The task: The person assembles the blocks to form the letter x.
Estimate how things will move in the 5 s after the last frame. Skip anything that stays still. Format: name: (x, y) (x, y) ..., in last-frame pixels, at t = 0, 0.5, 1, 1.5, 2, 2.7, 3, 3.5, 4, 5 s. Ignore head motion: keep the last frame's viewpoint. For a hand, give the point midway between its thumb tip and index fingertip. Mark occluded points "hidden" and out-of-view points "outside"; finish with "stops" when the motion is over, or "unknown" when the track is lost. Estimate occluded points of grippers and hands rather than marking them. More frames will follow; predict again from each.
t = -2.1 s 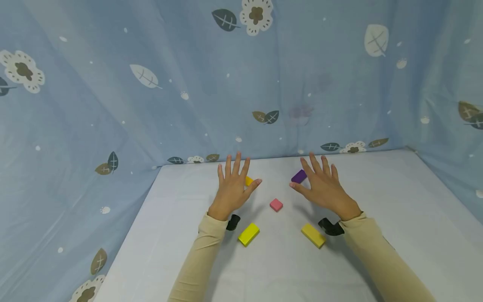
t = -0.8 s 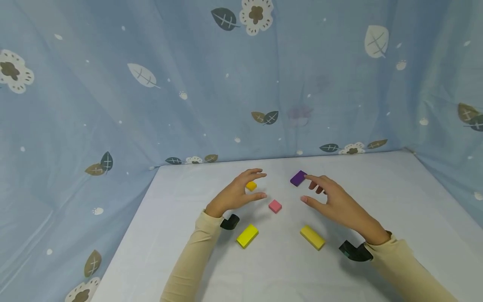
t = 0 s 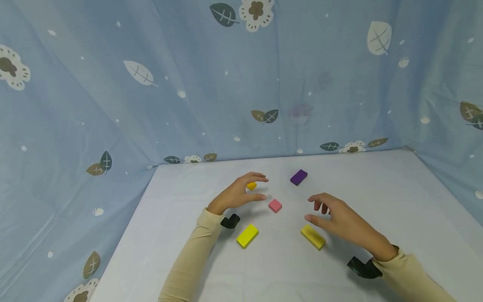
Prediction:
left hand: (265, 191) (269, 197) (271, 201) (272, 205) stops
right hand: (306, 212) (308, 222) (309, 234) (310, 241) stops

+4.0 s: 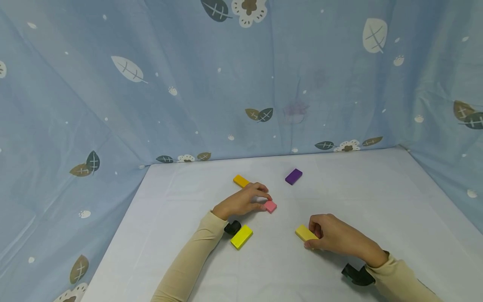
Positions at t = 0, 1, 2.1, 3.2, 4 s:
pale yellow rectangular block: (307, 236) (307, 234) (304, 232) (298, 228) (295, 226)
right hand: (308, 245) (307, 243) (305, 240) (298, 237) (295, 233)

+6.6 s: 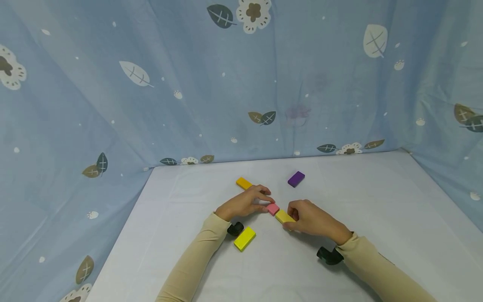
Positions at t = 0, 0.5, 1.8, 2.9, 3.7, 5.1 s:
right hand: (286, 226) (285, 225) (284, 226) (284, 226) (284, 225) (279, 213)

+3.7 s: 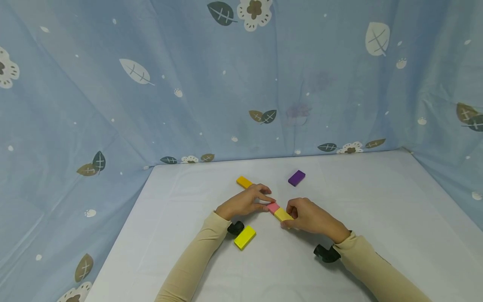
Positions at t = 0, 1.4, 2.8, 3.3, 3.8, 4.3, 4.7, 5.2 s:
left hand: (270, 208) (270, 208) (270, 205) (264, 191) (252, 198) (244, 216) (245, 231) (248, 239)
right hand: (284, 224) (279, 213) stops

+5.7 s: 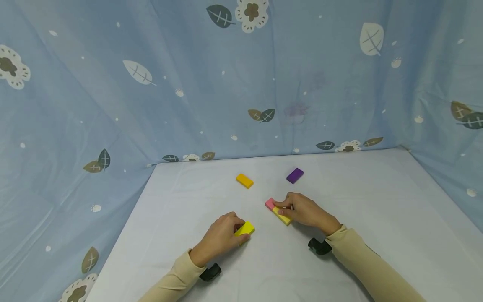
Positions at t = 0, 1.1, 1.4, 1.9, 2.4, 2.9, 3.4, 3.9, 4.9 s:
bright yellow rectangular block: (244, 232) (246, 227) (248, 225) (251, 223) (254, 220) (256, 218) (258, 215) stops
left hand: (246, 234) (247, 230) (249, 228) (252, 224) (254, 221) (257, 219) (259, 217) stops

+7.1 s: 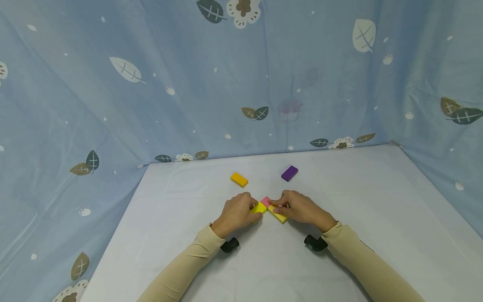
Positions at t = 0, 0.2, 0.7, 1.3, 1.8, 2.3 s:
left hand: (258, 213) (258, 213) (258, 212) (258, 213) (259, 210) (257, 201)

